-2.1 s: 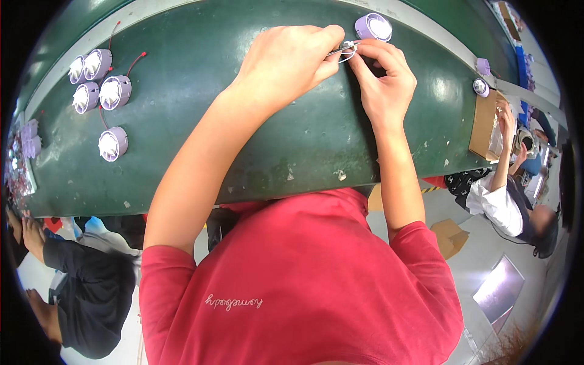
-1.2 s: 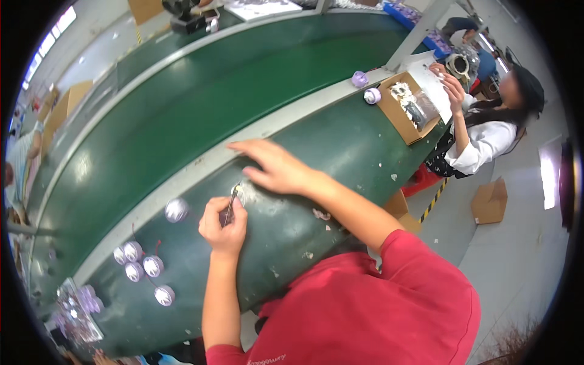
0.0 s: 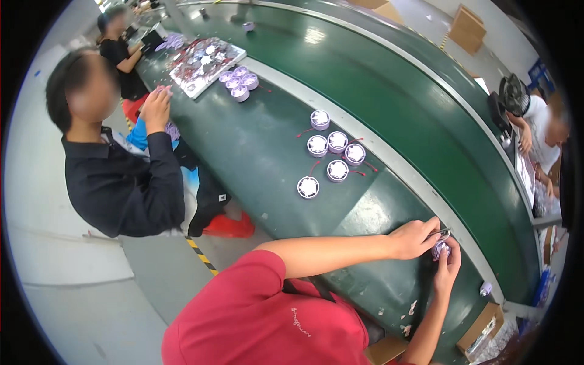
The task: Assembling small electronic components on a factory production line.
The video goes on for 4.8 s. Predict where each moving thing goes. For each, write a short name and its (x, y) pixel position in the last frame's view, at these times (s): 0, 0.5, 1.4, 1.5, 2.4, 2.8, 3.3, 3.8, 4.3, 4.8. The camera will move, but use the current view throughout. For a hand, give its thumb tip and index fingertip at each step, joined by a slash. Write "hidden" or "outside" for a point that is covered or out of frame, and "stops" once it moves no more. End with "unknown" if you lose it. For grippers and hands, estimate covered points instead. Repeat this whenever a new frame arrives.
purple battery with circuit board and white wires: (440, 234) (436, 238) (435, 244) (430, 240) (421, 242) (424, 229) (423, 235) (425, 237) stops
left hand: (439, 238)/(434, 230) (436, 249)/(435, 236) (439, 254)/(435, 254) (437, 250)/(433, 249) (430, 231)/(429, 237) (426, 233)/(420, 229) (424, 238)/(423, 232) (427, 240)/(426, 234) stops
right hand: (441, 249)/(443, 239) (438, 253)/(452, 237) (440, 256)/(451, 244) (435, 252)/(448, 240) (428, 246)/(437, 241) (434, 244)/(439, 242) stops

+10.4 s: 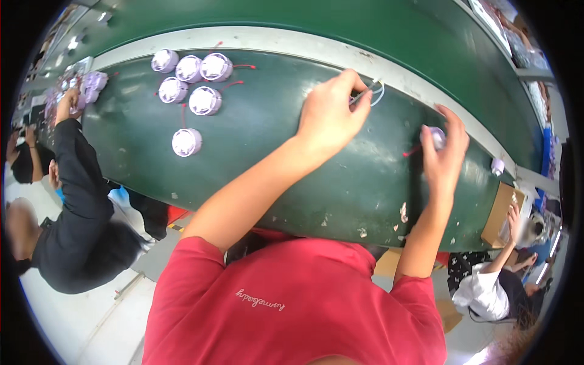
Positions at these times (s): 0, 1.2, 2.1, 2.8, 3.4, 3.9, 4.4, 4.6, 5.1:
purple battery with circuit board and white wires: (363, 94) (346, 96) (370, 107) (380, 122) (383, 124) (383, 124) (386, 131) (387, 134) (388, 135)
lilac fan housing with red wire: (434, 139) (225, 91) stops
lilac fan housing with red wire: (497, 166) (495, 161) (423, 122) (404, 116) stops
left hand: (367, 95)/(356, 90) (359, 98)/(353, 96) (379, 110)/(368, 104) (384, 126)/(374, 118) (384, 127)/(376, 121) (385, 126)/(375, 120) (387, 132)/(380, 125) (388, 136)/(382, 128) unknown
right hand: (424, 127)/(439, 108) (482, 153)/(499, 158) (427, 114)/(431, 119) (408, 155)/(409, 147) (401, 151)/(404, 144) (393, 136)/(397, 131) (401, 136)/(407, 130) stops

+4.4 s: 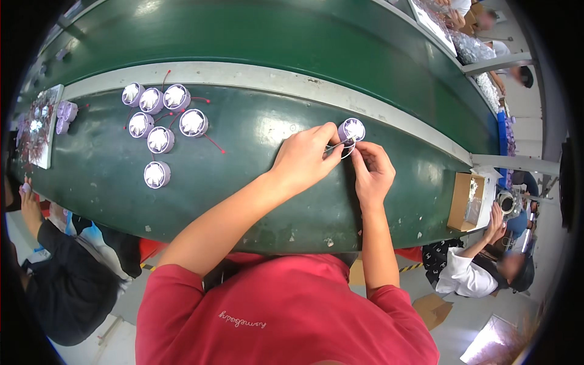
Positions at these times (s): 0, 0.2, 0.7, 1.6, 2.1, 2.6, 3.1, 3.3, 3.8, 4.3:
purple battery with circuit board and white wires: (339, 147) (340, 150) (340, 151) (341, 153) (345, 153) (344, 153) (343, 148) (348, 163) (334, 161) (319, 160)
lilac fan housing with red wire: (351, 130) (351, 130) (351, 130) (351, 130) (351, 130) (351, 130) (351, 130) (351, 130) (252, 108) (209, 104)
right hand: (352, 150)/(357, 144) (354, 150)/(358, 144) (353, 150)/(358, 144) (352, 151)/(358, 147) (351, 151)/(367, 143) (350, 151)/(365, 147) (352, 150)/(363, 147) (366, 153)/(375, 144) (337, 98)/(328, 81) (370, 100)/(365, 97)

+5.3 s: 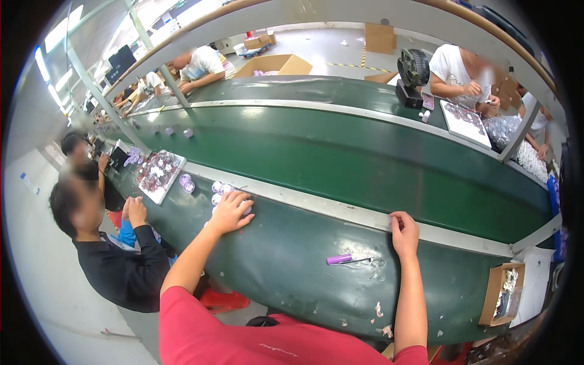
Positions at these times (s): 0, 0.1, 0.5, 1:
lilac fan housing with red wire: (245, 208) (236, 207) (225, 205) (225, 205)
left hand: (251, 214)/(251, 202) (244, 213)/(242, 200) (254, 259)/(264, 229) (243, 303)/(261, 282)
right hand: (395, 217)/(393, 215) (394, 217)/(393, 216) (407, 216)/(402, 217) (431, 217)/(414, 236)

